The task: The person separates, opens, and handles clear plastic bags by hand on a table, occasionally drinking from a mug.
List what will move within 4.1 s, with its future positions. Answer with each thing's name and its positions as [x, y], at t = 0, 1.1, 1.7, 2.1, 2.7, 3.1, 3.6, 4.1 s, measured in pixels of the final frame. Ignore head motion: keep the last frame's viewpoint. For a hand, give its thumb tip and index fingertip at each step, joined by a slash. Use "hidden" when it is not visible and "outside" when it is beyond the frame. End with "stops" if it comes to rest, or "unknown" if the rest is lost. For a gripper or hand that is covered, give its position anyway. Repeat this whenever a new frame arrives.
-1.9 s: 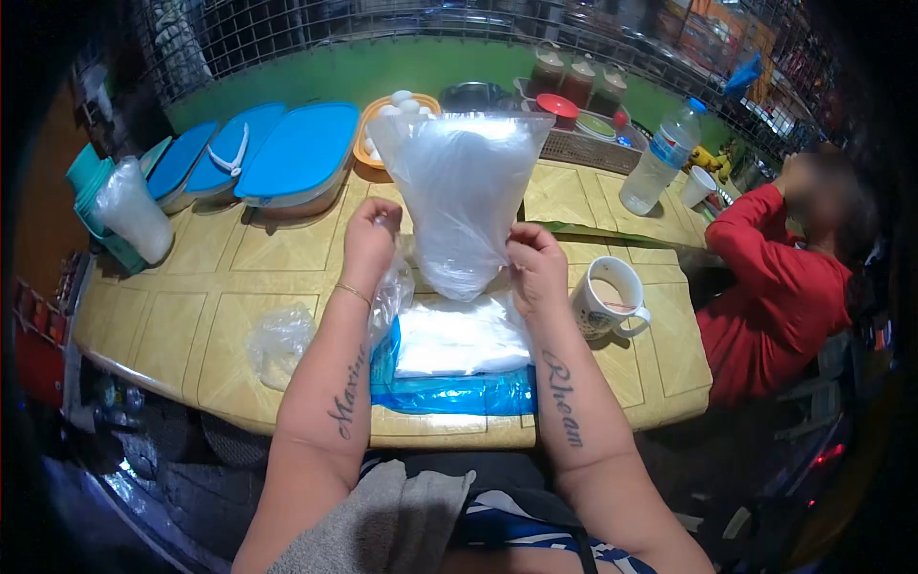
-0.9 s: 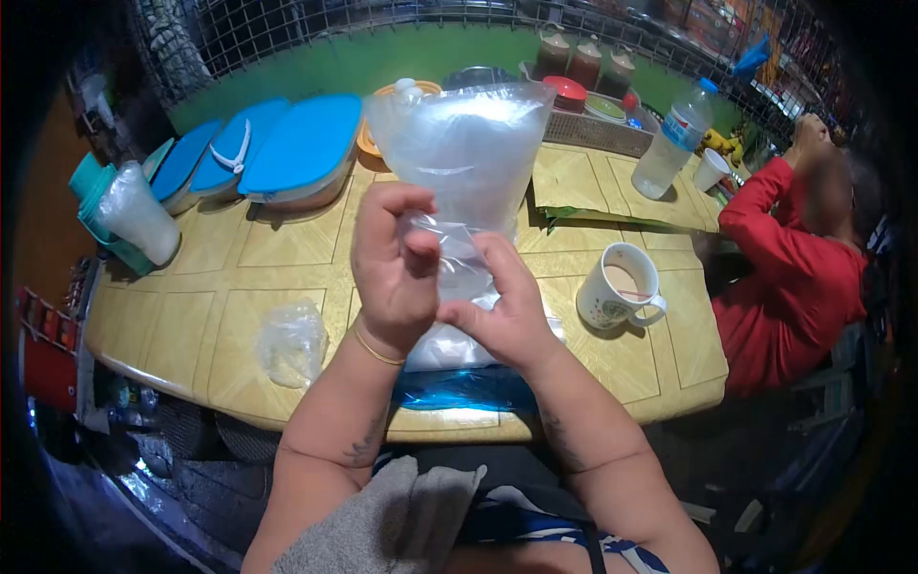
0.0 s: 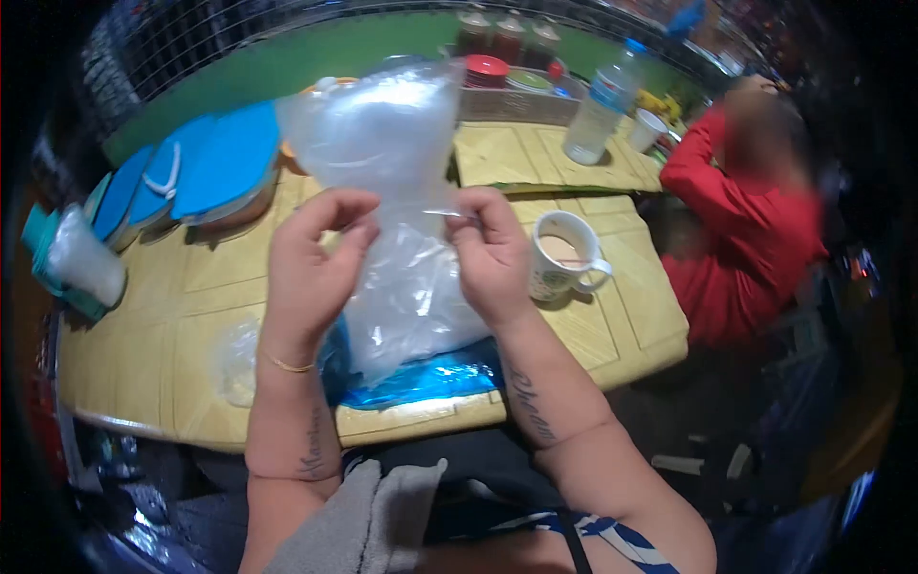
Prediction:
clear plastic bag: [409, 294] [417, 312] [420, 314] [407, 316] [450, 327] [374, 255] [364, 125] [385, 139]
left hand: [374, 230]/[368, 199] [409, 249]/[396, 242] [401, 234]/[400, 232] [384, 230]/[384, 242] [349, 360]/[379, 334] [229, 191]/[276, 105] [288, 172]/[323, 152] [330, 202]/[330, 179]
right hand: [444, 224]/[448, 210] [435, 228]/[443, 222] [418, 240]/[425, 227] [404, 257]/[428, 265] [517, 222]/[505, 195] [533, 148]/[525, 62] [476, 134]/[469, 114] [442, 211]/[442, 190]

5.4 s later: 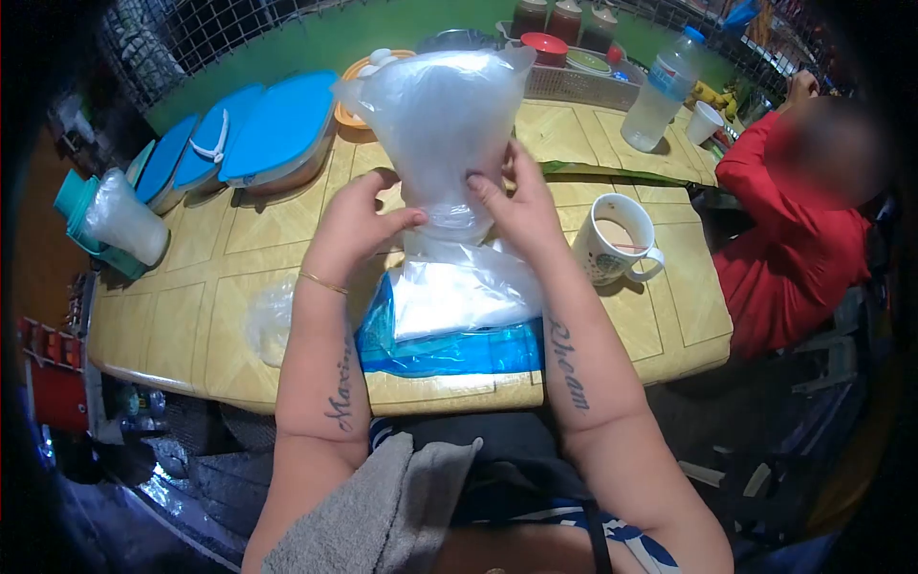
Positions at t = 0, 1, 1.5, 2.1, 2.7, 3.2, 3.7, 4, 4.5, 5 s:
stack of nested clear plastic bags: [442, 139] [441, 116] stops
clear plastic bag: [462, 294] [452, 261] [455, 244] [457, 250] [450, 278] [462, 266] [474, 253] [458, 286] [469, 236] [439, 131]
left hand: [422, 214]/[397, 190] [412, 223]/[403, 216] [429, 202]/[409, 183] [425, 190]/[428, 187] [453, 218]/[426, 208] [466, 242]/[441, 233] [469, 241]/[447, 208] [458, 245]/[457, 237] [398, 190]/[402, 184] [305, 93]/[318, 63]
right hand: [473, 181]/[494, 141] [471, 220]/[479, 211] [494, 179]/[497, 181] [481, 182]/[493, 202] [462, 216]/[474, 197] [496, 178]/[499, 180] [532, 164]/[522, 169] [462, 243]/[481, 228] [598, 197]/[560, 202] [563, 43]/[552, 11]

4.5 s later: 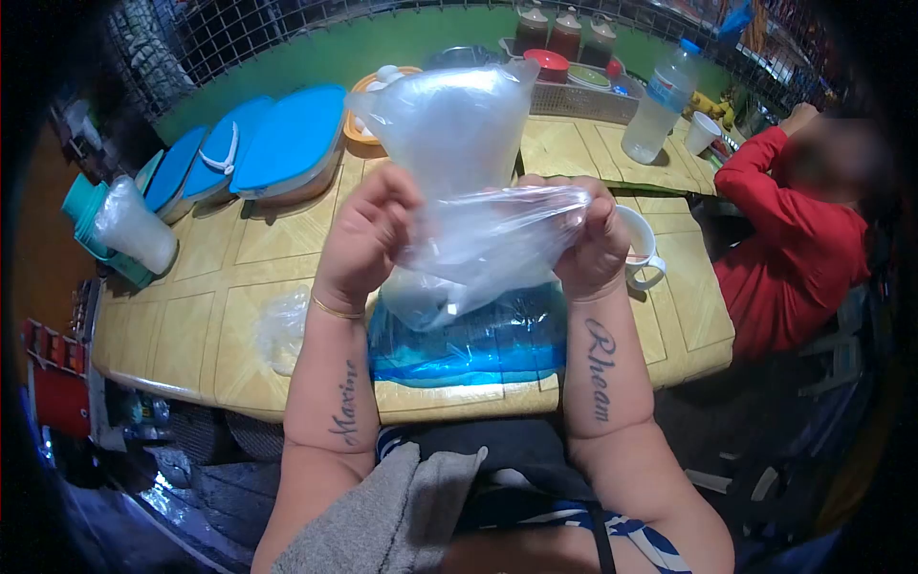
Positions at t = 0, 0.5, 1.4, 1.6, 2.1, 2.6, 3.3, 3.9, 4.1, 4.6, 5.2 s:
stack of nested clear plastic bags: [450, 129] [450, 129] [450, 129] [450, 129] [463, 143] [477, 140] [493, 130] [468, 135] stops
clear plastic bag: [480, 247] [452, 147] [451, 149] [455, 151] [454, 147] [454, 146] hidden hidden hidden hidden hidden
left hand: [415, 203]/[418, 198] [325, 109]/[337, 80] [424, 202]/[425, 192] [430, 205]/[432, 193] [425, 199]/[423, 181] [414, 210]/[418, 193] [436, 183]/[417, 146] [457, 203]/[446, 175] [460, 201]/[447, 173] [461, 201]/[442, 177] [461, 198]/[447, 181]
right hand: [601, 208]/[567, 213] [566, 64]/[555, 32] [510, 179]/[503, 154] [510, 181]/[510, 165] [507, 177]/[497, 162] [515, 177]/[511, 167] [470, 204]/[483, 151] [444, 228]/[467, 165] stops

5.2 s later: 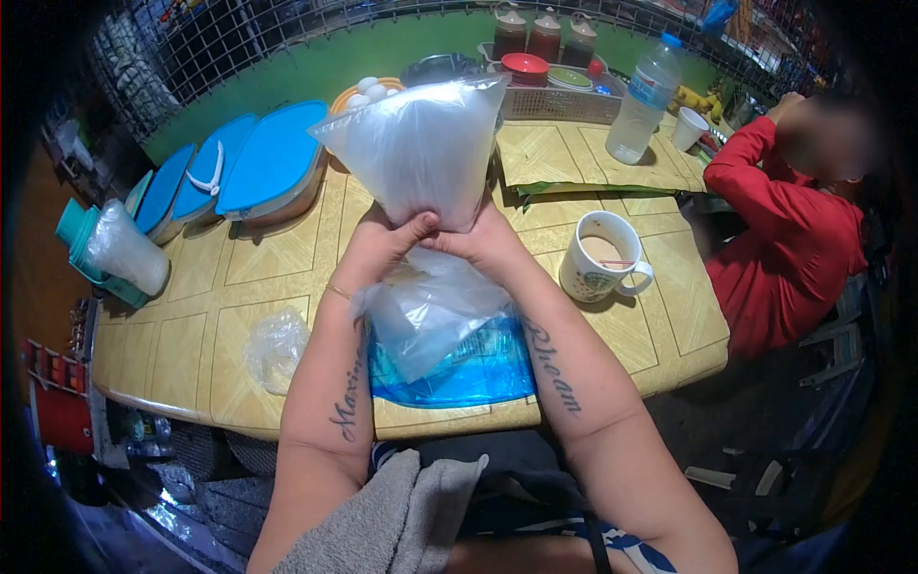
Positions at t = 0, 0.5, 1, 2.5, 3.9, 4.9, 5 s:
stack of nested clear plastic bags: [420, 158] [420, 158] [421, 158] [420, 164] [406, 152] stops
left hand: [435, 214]/[423, 195] [437, 217]/[420, 193] [436, 214]/[424, 196] [608, 554]/[618, 533] [668, 412]/[658, 394] [688, 482]/[666, 469] [697, 485]/[668, 474]
right hand: [425, 241]/[446, 178] [424, 241]/[448, 177] [425, 241]/[449, 177] [423, 236]/[448, 187] [428, 242]/[459, 182] [423, 242]/[461, 192] [424, 242]/[461, 193]

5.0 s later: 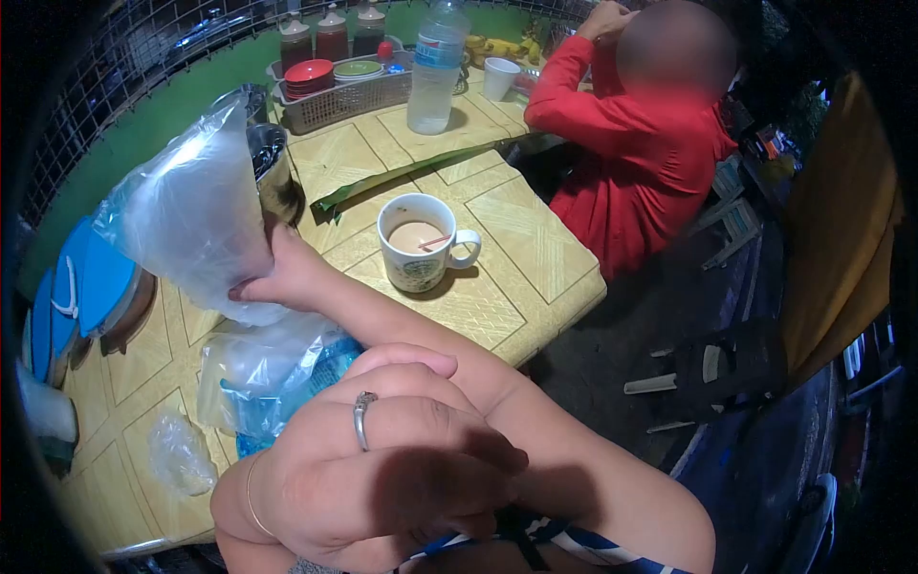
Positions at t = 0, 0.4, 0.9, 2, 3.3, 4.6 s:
left hand: [538, 511]/[504, 498] [504, 544]/[476, 522] [539, 545]/[500, 526] outside/[444, 556] outside/[403, 548] [348, 510]/[343, 481]

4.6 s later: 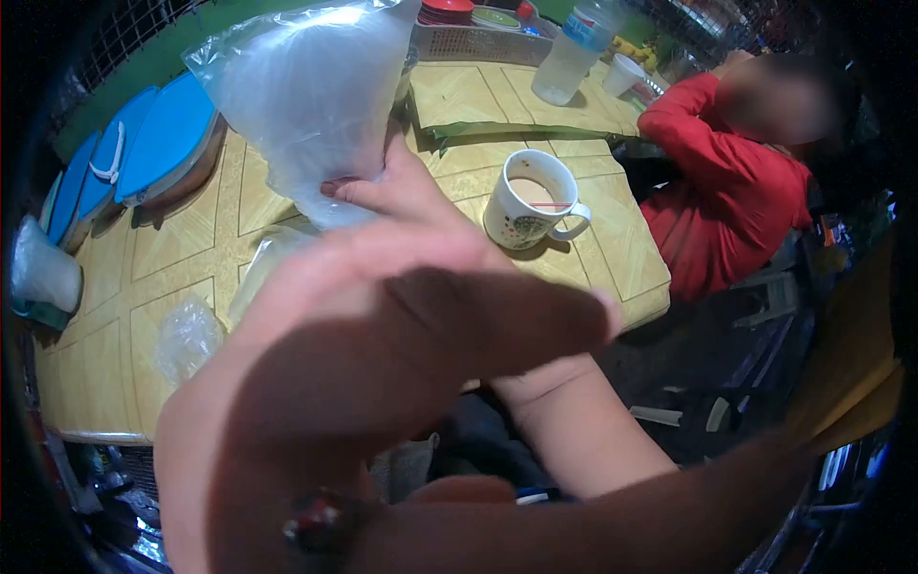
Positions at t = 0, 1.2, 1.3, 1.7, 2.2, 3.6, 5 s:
left hand: [498, 468]/[488, 432] [585, 487]/[598, 458] [586, 506]/[600, 476] [582, 559]/[612, 533] [577, 534]/[620, 504] [549, 491]/[605, 420] [611, 451]/[653, 412]
right hand: [329, 195]/[360, 125] [332, 194]/[367, 123] [331, 194]/[364, 123] [329, 195]/[365, 127] [329, 193]/[365, 124] [334, 195]/[370, 124] [320, 199]/[364, 154]

